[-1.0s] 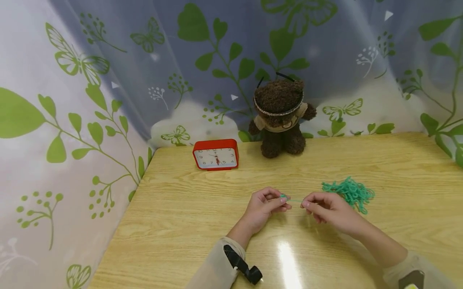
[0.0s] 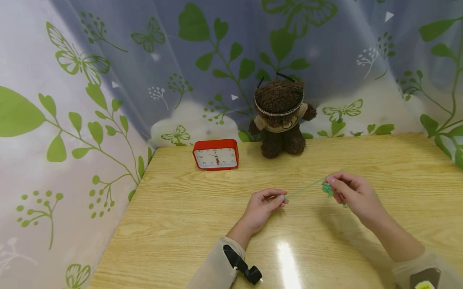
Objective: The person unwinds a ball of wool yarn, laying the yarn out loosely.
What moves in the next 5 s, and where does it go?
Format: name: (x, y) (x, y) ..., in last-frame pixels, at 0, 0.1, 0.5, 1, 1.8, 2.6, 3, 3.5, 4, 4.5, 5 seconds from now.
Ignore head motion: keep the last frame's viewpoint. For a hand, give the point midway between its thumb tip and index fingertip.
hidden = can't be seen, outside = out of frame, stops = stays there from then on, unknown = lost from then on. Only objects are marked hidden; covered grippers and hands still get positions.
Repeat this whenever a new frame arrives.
green wool yarn: (328, 188) (332, 190) (340, 192) (343, 192) (347, 192) (348, 192) (347, 192) (329, 190) (347, 192) (348, 192) (351, 184)
right hand: (322, 181) (327, 177) (334, 172) (338, 171) (352, 164) (359, 161) (358, 163) (324, 176) (298, 200) (299, 207) (317, 190)

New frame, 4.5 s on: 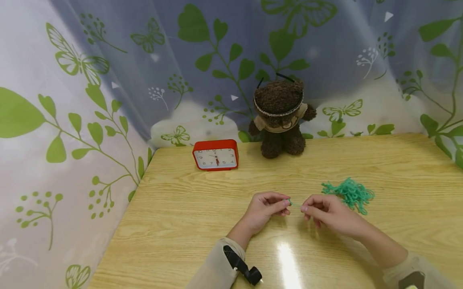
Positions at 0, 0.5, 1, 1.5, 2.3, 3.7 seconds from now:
green wool yarn: (348, 193) (350, 184) (327, 189) (332, 189) (339, 192) (337, 191)
left hand: (286, 197) (284, 195) (278, 190) (274, 191) (276, 193) (263, 184)
right hand: (299, 207) (317, 190) (323, 184) (330, 179) (337, 174) (329, 178)

